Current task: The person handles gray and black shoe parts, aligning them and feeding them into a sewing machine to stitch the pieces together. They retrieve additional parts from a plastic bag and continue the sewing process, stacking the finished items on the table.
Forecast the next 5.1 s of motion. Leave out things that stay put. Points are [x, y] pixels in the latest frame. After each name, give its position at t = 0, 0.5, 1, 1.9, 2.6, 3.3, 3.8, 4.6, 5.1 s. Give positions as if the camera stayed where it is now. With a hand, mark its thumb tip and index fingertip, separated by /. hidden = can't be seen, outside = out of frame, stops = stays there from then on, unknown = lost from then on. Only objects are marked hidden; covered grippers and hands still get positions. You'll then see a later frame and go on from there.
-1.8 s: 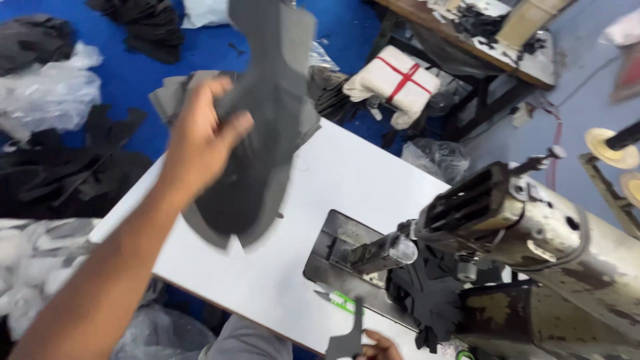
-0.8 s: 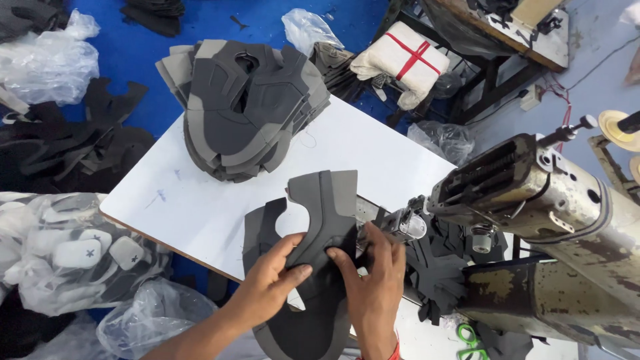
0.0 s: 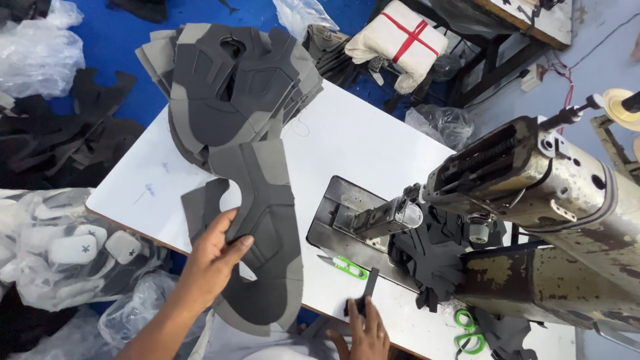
gray and black shoe upper: [262, 243] [289, 253] [301, 257] [311, 269] [304, 283] [309, 280] [308, 280] [313, 290] [313, 291]
black Y-shaped overlay piece: [358, 305] [372, 307] [371, 304] [373, 248] [346, 235] [400, 226] [342, 245] [354, 241] [356, 245]
left hand: [250, 239]/[249, 211] [287, 249]/[283, 216] [292, 252]/[292, 221] [298, 262]/[303, 215] [300, 277]/[310, 226] [299, 272]/[308, 224] [298, 270]/[307, 222] [303, 277]/[315, 229] [298, 279]/[315, 232]
right hand: [334, 328]/[352, 303] [360, 315]/[389, 288] [367, 316]/[365, 295] [381, 258]/[387, 234] [353, 248]/[354, 227] [408, 260]/[426, 241] [372, 267]/[367, 254] [353, 260]/[359, 244] [347, 264]/[359, 246]

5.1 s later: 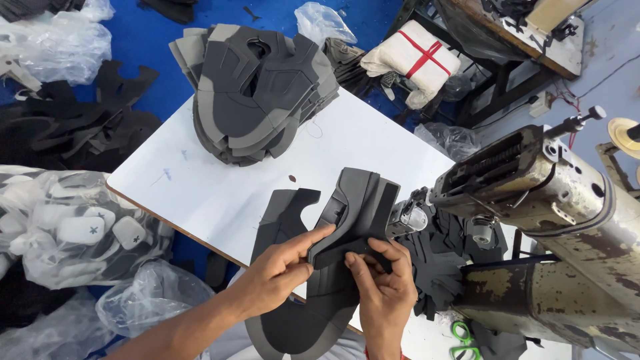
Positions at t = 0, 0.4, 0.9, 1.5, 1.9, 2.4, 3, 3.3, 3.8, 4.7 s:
gray and black shoe upper: [322, 282] [324, 280] [328, 278] [335, 281] [335, 281] [334, 281] [335, 279] [332, 277] [330, 276] [334, 281]
left hand: [309, 269]/[328, 227] [315, 267]/[330, 228] [322, 269]/[332, 232] [324, 276]/[338, 243] [323, 279]/[339, 243] [322, 276]/[336, 241] [324, 274]/[338, 238] [324, 268]/[333, 230] [322, 266]/[332, 230] [326, 273]/[337, 235]
right hand: [356, 261]/[369, 244] [354, 259]/[368, 243] [373, 251]/[390, 239] [391, 248]/[396, 228] [387, 248]/[396, 227] [372, 253]/[392, 226] [361, 261]/[390, 221] [380, 255]/[391, 228] [378, 270]/[391, 238] [376, 263]/[391, 237]

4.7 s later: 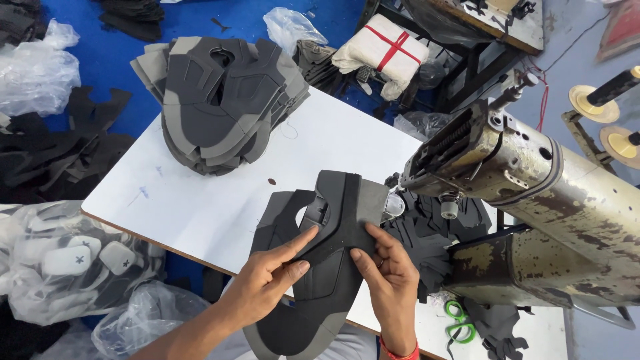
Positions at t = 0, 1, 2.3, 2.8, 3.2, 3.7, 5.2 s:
gray and black shoe upper: [316, 275] [316, 282] [301, 302] [253, 291] [265, 253] stops
black Y-shaped overlay piece: [347, 236] [350, 242] [337, 249] [357, 249] [394, 284] [376, 295] [352, 292]
left hand: [306, 268]/[314, 230] [308, 275]/[321, 248] [299, 288]/[310, 258] [268, 283]/[282, 241] [272, 229]/[269, 210] [279, 230]/[270, 225] [276, 236]/[266, 229]
right hand: [356, 253]/[368, 226] [360, 258]/[372, 239] [347, 257]/[359, 234] [343, 255]/[356, 259] [398, 295]/[403, 288] [389, 293]/[391, 287] [365, 293]/[369, 289]

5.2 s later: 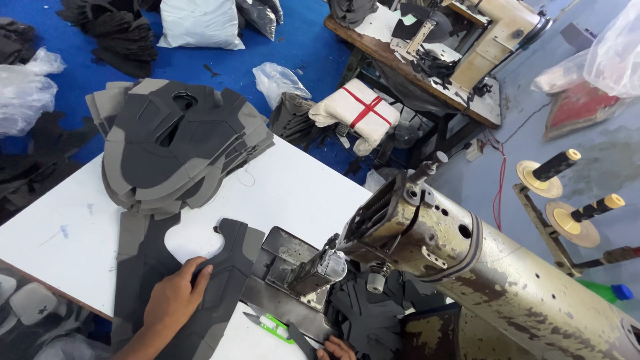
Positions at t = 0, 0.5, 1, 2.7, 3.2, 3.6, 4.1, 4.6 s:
gray and black shoe upper: [195, 295] [199, 292] [198, 295] [212, 289] [218, 290] [193, 285] [188, 295] [194, 297]
black Y-shaped overlay piece: [305, 343] [305, 342] [306, 342] hidden hidden hidden [253, 353] outside
left hand: [209, 272]/[202, 263] [210, 274]/[203, 265] [213, 274]/[206, 264] [233, 268]/[228, 261] [231, 277]/[225, 267] [209, 261]/[208, 260] [206, 261]/[211, 252] [221, 271]/[215, 254]

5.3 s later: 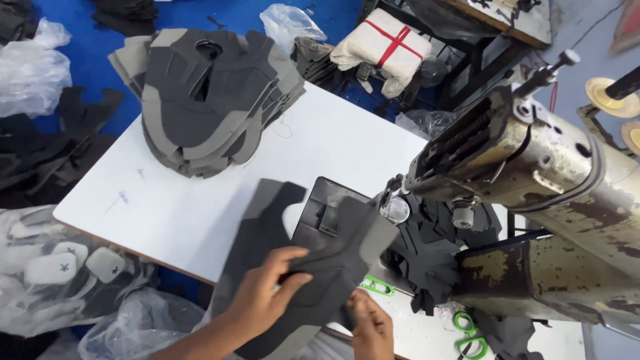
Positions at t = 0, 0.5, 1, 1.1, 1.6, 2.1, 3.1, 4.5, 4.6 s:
gray and black shoe upper: [300, 272] [334, 286] [324, 275] [329, 275] [331, 268] [328, 267] [324, 267] [333, 266] [331, 266]
black Y-shaped overlay piece: [347, 315] [384, 298] [443, 301] [428, 306] [370, 261] [343, 254] [325, 242] [328, 233] [328, 233]
left hand: [304, 275]/[299, 248] [274, 237]/[267, 227] [294, 263]/[297, 255] [294, 259]/[299, 254] [313, 250]/[316, 245] [312, 237]/[319, 243] [309, 236]/[313, 244] [317, 237]/[323, 236] [314, 235]/[322, 236]
right hand: [353, 304]/[347, 295] [366, 304]/[364, 300] [456, 297]/[472, 285] [445, 296]/[458, 279] [377, 267]/[386, 256] [361, 271]/[362, 269] [338, 258]/[338, 246] [346, 264]/[349, 245] [345, 264]/[348, 246]

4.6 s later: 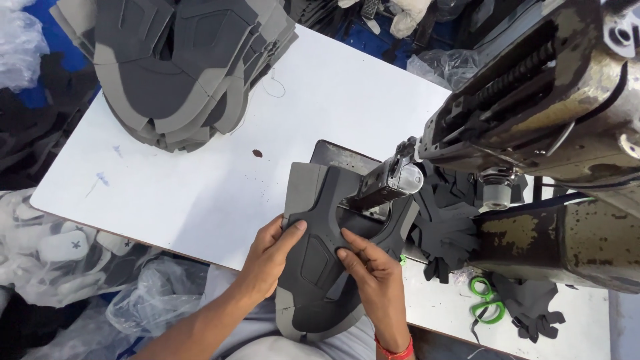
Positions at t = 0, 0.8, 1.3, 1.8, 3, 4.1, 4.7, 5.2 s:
gray and black shoe upper: [325, 258] [331, 273] [350, 274] [373, 288] [354, 279] [351, 276] [355, 270] [355, 275]
black Y-shaped overlay piece: [320, 220] [318, 230] [315, 239] [347, 230] [343, 227] [338, 229] [332, 223] [341, 230]
left hand: [302, 225]/[314, 223] [328, 258]/[324, 253] [334, 268]/[331, 256] [360, 259]/[358, 246] [356, 253]/[355, 243] [355, 258]/[350, 245] [348, 250]/[345, 237] [355, 259]/[352, 244]
right hand: [341, 254]/[345, 232] [345, 270]/[350, 247] [423, 282]/[418, 269] [432, 297]/[445, 274] [373, 281]/[382, 255] [370, 274]/[376, 252] [449, 282]/[442, 268] [378, 275]/[377, 250]

